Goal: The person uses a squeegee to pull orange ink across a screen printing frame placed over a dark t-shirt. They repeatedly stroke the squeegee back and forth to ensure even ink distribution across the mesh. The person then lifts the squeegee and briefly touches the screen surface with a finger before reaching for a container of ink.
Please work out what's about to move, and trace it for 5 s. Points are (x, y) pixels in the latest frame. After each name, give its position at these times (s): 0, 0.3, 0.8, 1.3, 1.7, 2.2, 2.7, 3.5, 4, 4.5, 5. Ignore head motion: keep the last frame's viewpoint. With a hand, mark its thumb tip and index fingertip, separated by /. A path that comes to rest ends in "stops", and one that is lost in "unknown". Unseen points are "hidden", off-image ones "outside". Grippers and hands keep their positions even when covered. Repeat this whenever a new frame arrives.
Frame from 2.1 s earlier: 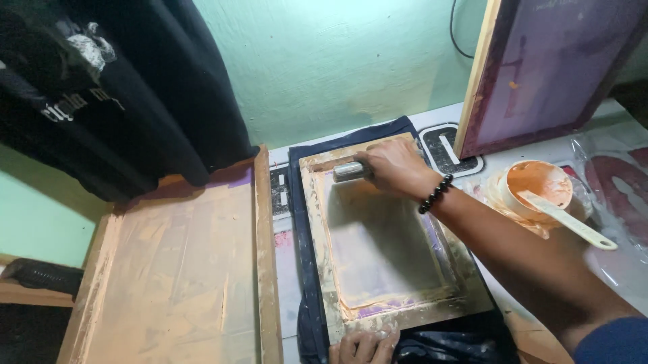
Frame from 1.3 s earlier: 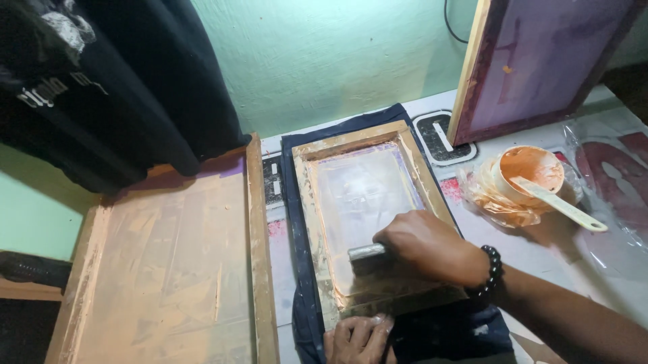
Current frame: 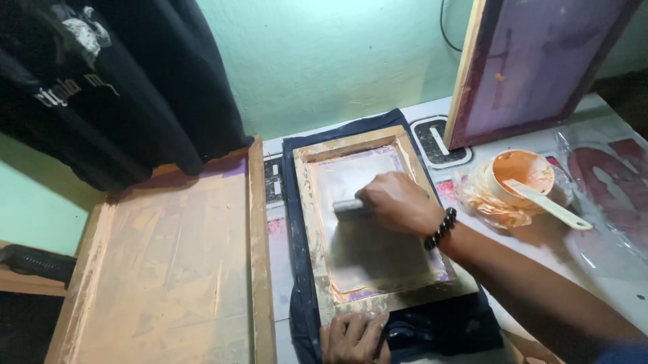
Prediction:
ink-stained grey squeegee: (369, 208) (389, 270) (402, 261) (410, 287) (427, 278) stops
small wooden screen printing frame: (372, 220) (372, 220) (372, 220) (372, 220) (372, 221) (379, 213) (379, 208) (375, 212) (375, 215) (372, 201) (368, 206)
left hand: (382, 337)/(388, 310) (387, 338)/(384, 320) (367, 323)/(350, 307) (344, 326)/(296, 309) (340, 324)/(305, 304) (335, 314)/(300, 293) (326, 301)/(295, 290) (311, 307)/(295, 288) (317, 308)/(294, 294) (313, 288)/(295, 280) (313, 294)/(299, 286)
right hand: (383, 203)/(371, 208) (389, 256)/(391, 260) (398, 261)/(391, 249) (399, 337)/(391, 284) (473, 307)/(469, 289) (485, 310)/(484, 272) (490, 308)/(491, 258) (488, 275)/(481, 253) (481, 278)/(471, 259) (470, 257)/(460, 240) (467, 271)/(452, 251)

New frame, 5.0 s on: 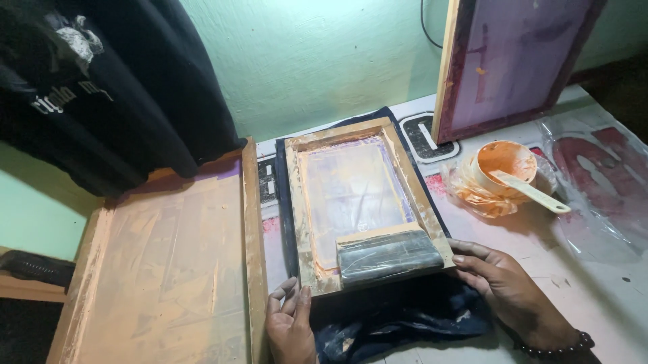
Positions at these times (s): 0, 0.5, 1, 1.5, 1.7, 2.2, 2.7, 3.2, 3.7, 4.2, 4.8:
ink-stained grey squeegee: (389, 255) (389, 255) (381, 257) (376, 213) (371, 197) (341, 148) (356, 234) (347, 162) (335, 152) (345, 183) (351, 162)
left hand: (307, 288)/(293, 282) (310, 300)/(293, 292) (360, 298)/(350, 282) (362, 244)/(358, 213) (351, 235)/(348, 204) (389, 311)/(388, 303) (385, 314)/(382, 301) (388, 317)/(385, 301) (384, 312)/(384, 302) stops
right hand: (455, 260)/(441, 242) (459, 266)/(444, 241) (406, 294)/(393, 256) (413, 235)/(384, 218) (384, 225)/(394, 208) (354, 158)/(355, 151) (372, 235)/(379, 241) (357, 175)/(356, 165) (360, 155)/(361, 161) (371, 190)/(364, 192) (358, 176)/(361, 169)

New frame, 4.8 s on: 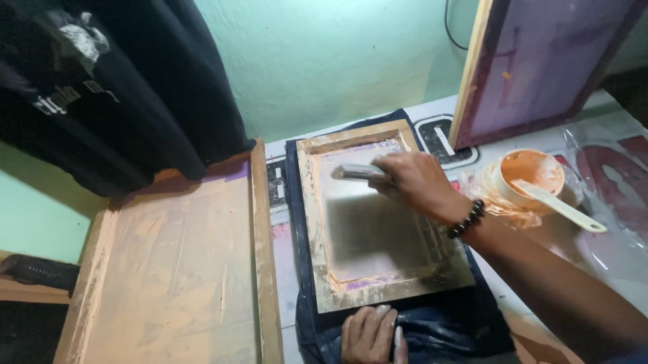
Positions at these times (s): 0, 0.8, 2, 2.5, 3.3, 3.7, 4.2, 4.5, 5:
ink-stained grey squeegee: (374, 175) (366, 156) (347, 164) (375, 260) (384, 219) (355, 156) (383, 235) (373, 171) (369, 176)
left hand: (400, 325)/(397, 312) (400, 326)/(397, 312) (399, 326)/(397, 316) (389, 321)/(387, 333) (397, 318)/(396, 313) (396, 319)/(395, 314) (401, 327)/(397, 317) stops
right hand: (372, 182)/(376, 175) (372, 160)/(354, 146) (352, 172)/(347, 161) (386, 252)/(377, 257) (413, 204)/(396, 213) (347, 165)/(357, 153) (403, 227)/(395, 232) (365, 180)/(371, 168) (375, 169)/(373, 178)

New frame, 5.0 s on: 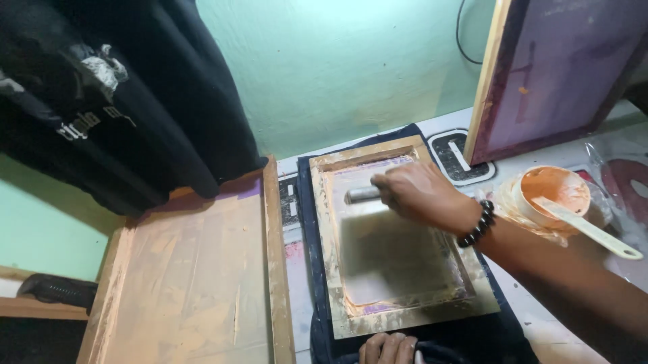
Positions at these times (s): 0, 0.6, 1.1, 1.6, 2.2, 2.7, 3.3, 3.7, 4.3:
ink-stained grey squeegee: (383, 194) (385, 235) (386, 192) (380, 181) (393, 261) (378, 169) (405, 275) (374, 183) (379, 175)
left hand: (417, 350)/(417, 342) (423, 354)/(417, 342) (422, 352)/(419, 339) (418, 351)/(416, 339) (409, 343)/(410, 350) (418, 354)/(416, 341) (427, 359)/(406, 341) (419, 352)/(415, 336) (416, 350)/(414, 340)
right hand: (389, 188)/(387, 196) (392, 226)/(383, 230) (380, 198)/(388, 191) (384, 176)/(377, 183) (394, 253)/(393, 256) (359, 182)/(364, 162) (416, 273)/(405, 267) (371, 183)/(372, 180) (372, 174)/(370, 176)

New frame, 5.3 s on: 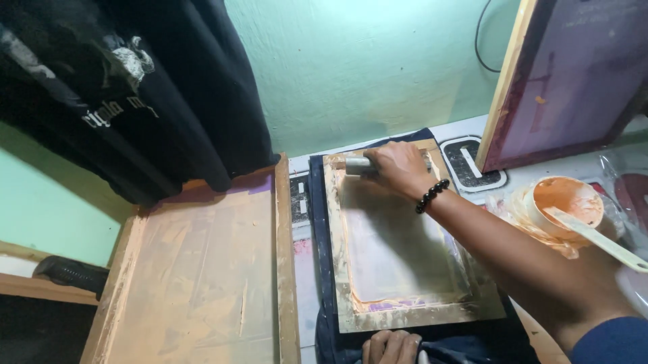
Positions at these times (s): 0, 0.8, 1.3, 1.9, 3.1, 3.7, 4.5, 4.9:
ink-stained grey squeegee: (379, 166) (392, 213) (395, 214) (401, 249) (388, 172) (413, 273) (470, 262) (475, 263)
left hand: (422, 344)/(420, 341) (428, 347)/(417, 350) (420, 344)/(419, 342) (414, 338)/(418, 345) (424, 350)/(421, 340) stops
right hand: (360, 181)/(373, 163) (379, 218)/(381, 203) (394, 209)/(397, 218) (400, 241)/(395, 248) (378, 179)/(382, 173) (409, 275)/(411, 272) (480, 250)/(471, 237) (495, 257)/(482, 240)

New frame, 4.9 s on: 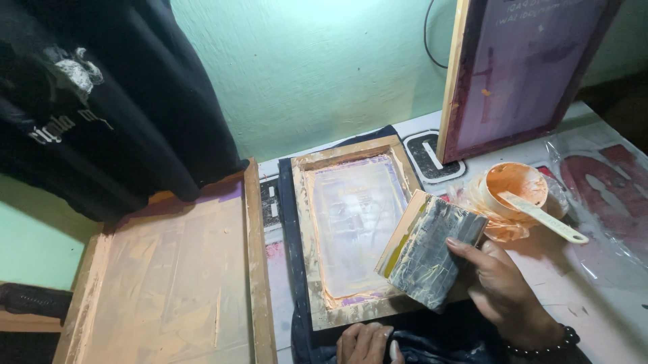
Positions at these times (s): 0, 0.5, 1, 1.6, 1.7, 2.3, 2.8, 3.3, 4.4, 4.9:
ink-stained grey squeegee: (432, 249) (469, 239) (455, 245) (444, 265) (444, 266) (443, 272) (439, 271) (458, 275) (493, 292) (435, 235)
left hand: (396, 341)/(392, 328) (412, 355)/(409, 343) (413, 333)/(412, 321) (431, 328)/(439, 324) (425, 327)/(440, 324) (387, 306)/(408, 287) (349, 256)/(385, 242) (354, 231)/(354, 205) (351, 209)/(353, 233) (320, 237)/(317, 221)
right hand: (449, 241)/(438, 226) (494, 229)/(485, 207) (463, 219)/(448, 215) (443, 236)/(437, 244) (443, 237)/(436, 246) (439, 241)/(429, 245) (434, 241)/(427, 246) (457, 243)/(440, 242) (510, 273)/(476, 249) (452, 263)/(434, 217)

